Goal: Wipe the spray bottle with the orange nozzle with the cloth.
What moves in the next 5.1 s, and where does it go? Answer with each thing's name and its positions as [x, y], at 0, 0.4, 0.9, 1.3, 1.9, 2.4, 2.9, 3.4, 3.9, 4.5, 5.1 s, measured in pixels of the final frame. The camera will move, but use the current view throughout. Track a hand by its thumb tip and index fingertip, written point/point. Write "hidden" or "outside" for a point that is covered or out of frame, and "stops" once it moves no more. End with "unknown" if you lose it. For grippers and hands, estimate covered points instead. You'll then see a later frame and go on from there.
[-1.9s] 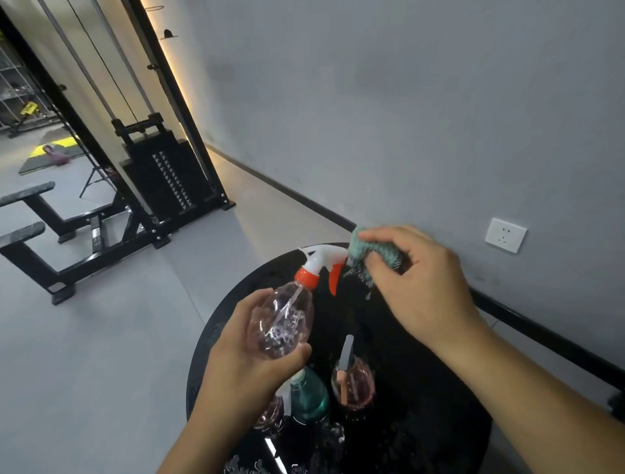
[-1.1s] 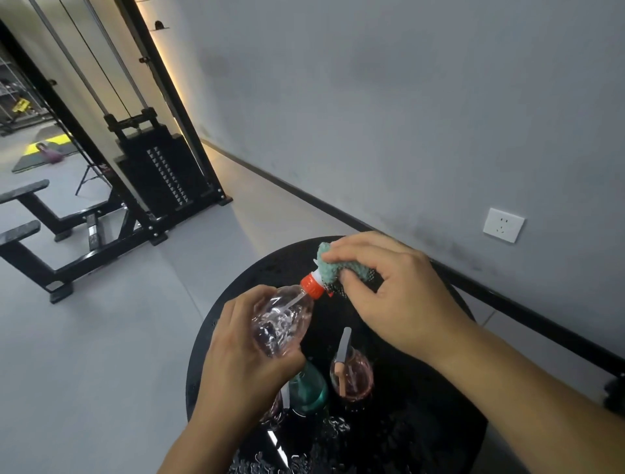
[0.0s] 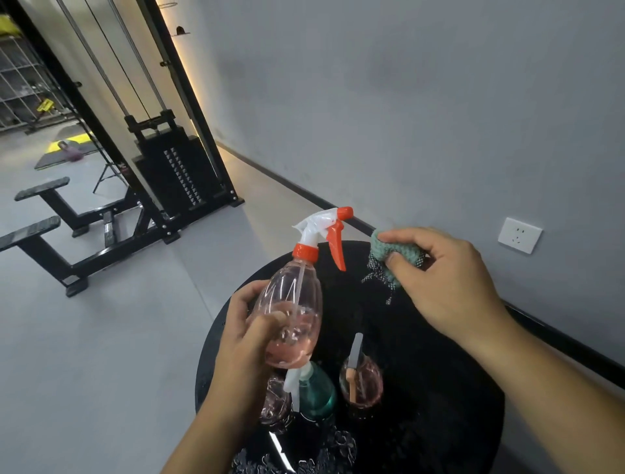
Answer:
clear spray bottle with orange nozzle: [294, 303] [293, 299] [294, 299] [299, 295] [336, 313] [336, 311] [342, 317] [347, 323] [342, 314] [288, 288] [305, 299]
green cleaning cloth: [393, 256] [391, 257] [387, 258] [388, 255] [396, 246] [392, 250] [394, 247] [371, 265] [387, 249] [378, 262] [384, 268]
left hand: [284, 322]/[277, 286] [306, 331]/[288, 287] [276, 308]/[297, 297] [290, 319]/[310, 302] [319, 333]/[323, 291] [314, 326]/[320, 288] [319, 329]/[321, 292] [344, 339]/[330, 295] [328, 334]/[325, 290] [304, 327]/[294, 293] [332, 340]/[298, 299]
right hand: [393, 255]/[381, 236] [390, 258]/[378, 240] [387, 259]/[375, 240] [388, 257]/[375, 239] [396, 252]/[377, 233] [391, 258]/[372, 237] [395, 251]/[379, 230] [372, 270]/[353, 250] [389, 252]/[374, 230] [387, 259]/[373, 238] [391, 264]/[375, 246]

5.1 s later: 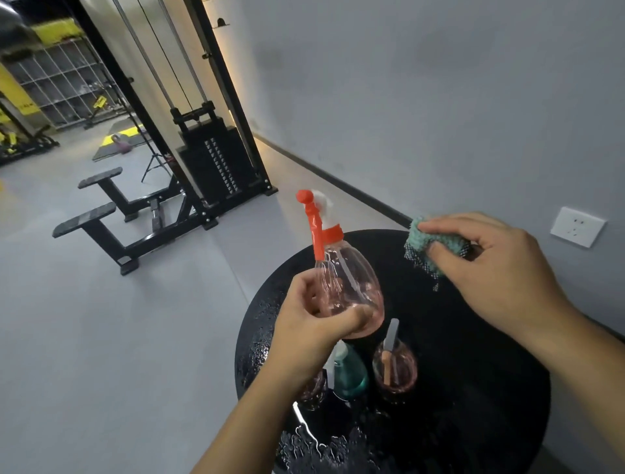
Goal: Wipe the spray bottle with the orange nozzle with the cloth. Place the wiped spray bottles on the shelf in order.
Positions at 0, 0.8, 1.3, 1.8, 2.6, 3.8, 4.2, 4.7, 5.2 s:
clear spray bottle with orange nozzle: [346, 279] [496, 353] [466, 359] [463, 359] [463, 369] [509, 365] outside hidden hidden
green cleaning cloth: [433, 245] [566, 340] [520, 359] [499, 367] [508, 385] stops
left hand: [373, 319]/[337, 280] [516, 378]/[497, 349] [485, 374]/[459, 344] [482, 383]/[452, 341] [432, 376]/[424, 324] [424, 348]/[405, 300] [599, 397]/[556, 309] unknown
right hand: [435, 247]/[419, 228] [567, 334]/[546, 315] [526, 354]/[511, 340] [502, 369]/[493, 351] [489, 363]/[487, 328] [508, 340]/[508, 329] outside unknown

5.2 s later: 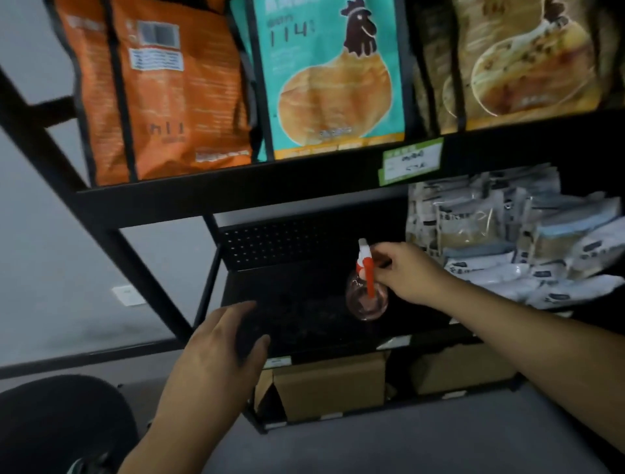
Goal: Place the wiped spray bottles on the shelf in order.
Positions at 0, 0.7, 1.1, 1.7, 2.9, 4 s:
clear spray bottle with orange nozzle: [366, 290] [389, 277] [389, 266] stops
left hand: [267, 334]/[255, 295] [286, 311]/[274, 282] [284, 314]/[271, 283] [217, 369]/[200, 323] outside outside
right hand: [365, 272]/[361, 266] [395, 264]/[387, 251] [403, 271]/[403, 250] [334, 306]/[331, 268] outside outside

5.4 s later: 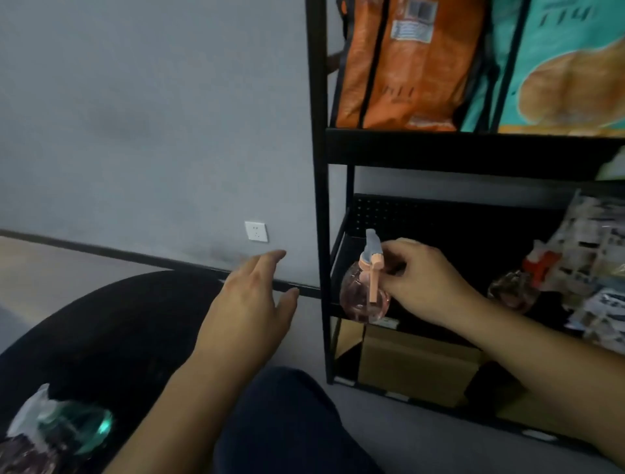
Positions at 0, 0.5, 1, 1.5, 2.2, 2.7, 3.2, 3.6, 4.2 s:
pink spray bottle with grey and peach nozzle: [365, 287] [451, 284] [464, 277] stops
teal spray bottle with white nozzle: [68, 425] [68, 425] [68, 425] [68, 425] [68, 425] [68, 425] [68, 425] [68, 425] [51, 425]
left hand: [297, 283]/[280, 239] [398, 274]/[388, 238] [413, 272]/[405, 240] [415, 266]/[406, 233] [373, 275]/[359, 231] [188, 323]/[166, 274] [9, 421]/outside outside [33, 421]/[36, 391]
right hand: [365, 273]/[365, 256] [456, 271]/[454, 258] [474, 257]/[469, 257] [479, 261]/[478, 260] [454, 275]/[466, 239] [282, 300]/[287, 255] [117, 369]/[122, 324] [73, 390]/[77, 354] [76, 383]/[81, 352]

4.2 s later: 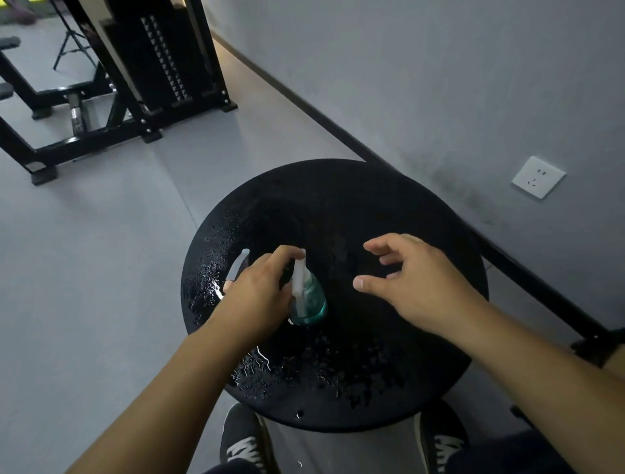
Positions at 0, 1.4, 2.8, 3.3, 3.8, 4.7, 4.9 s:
teal spray bottle with white nozzle: [307, 295] [452, 321] outside outside outside outside outside
left hand: [293, 280]/[304, 252] [410, 259]/[474, 212] unknown
right hand: [356, 280]/[364, 242] [586, 332]/[600, 247] unknown

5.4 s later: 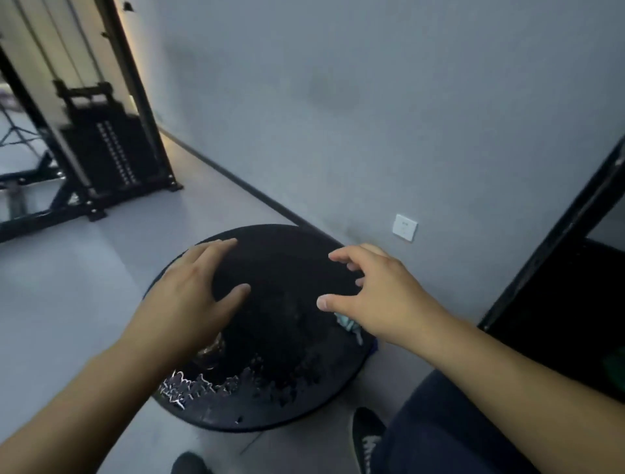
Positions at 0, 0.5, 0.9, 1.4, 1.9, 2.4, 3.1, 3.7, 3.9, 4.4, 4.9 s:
pink spray bottle with grey and peach nozzle: [209, 349] [209, 349] [209, 349] [209, 343] [211, 313] [233, 299] [354, 273] [531, 332] [560, 338] [549, 329] [540, 327]
left hand: [249, 286]/[236, 241] [152, 305]/[157, 280] [164, 320]/[176, 289] [194, 315]/[196, 291] [197, 283]/[198, 261] [224, 269]/[226, 245] [384, 245]/[394, 217] outside outside outside [591, 296]/outside
right hand: [317, 299]/[328, 252] [223, 301]/[231, 263] [215, 311]/[222, 277] [227, 303]/[233, 272] [248, 296]/[254, 266] [282, 291]/[291, 258] [471, 301]/[486, 251] outside outside outside outside

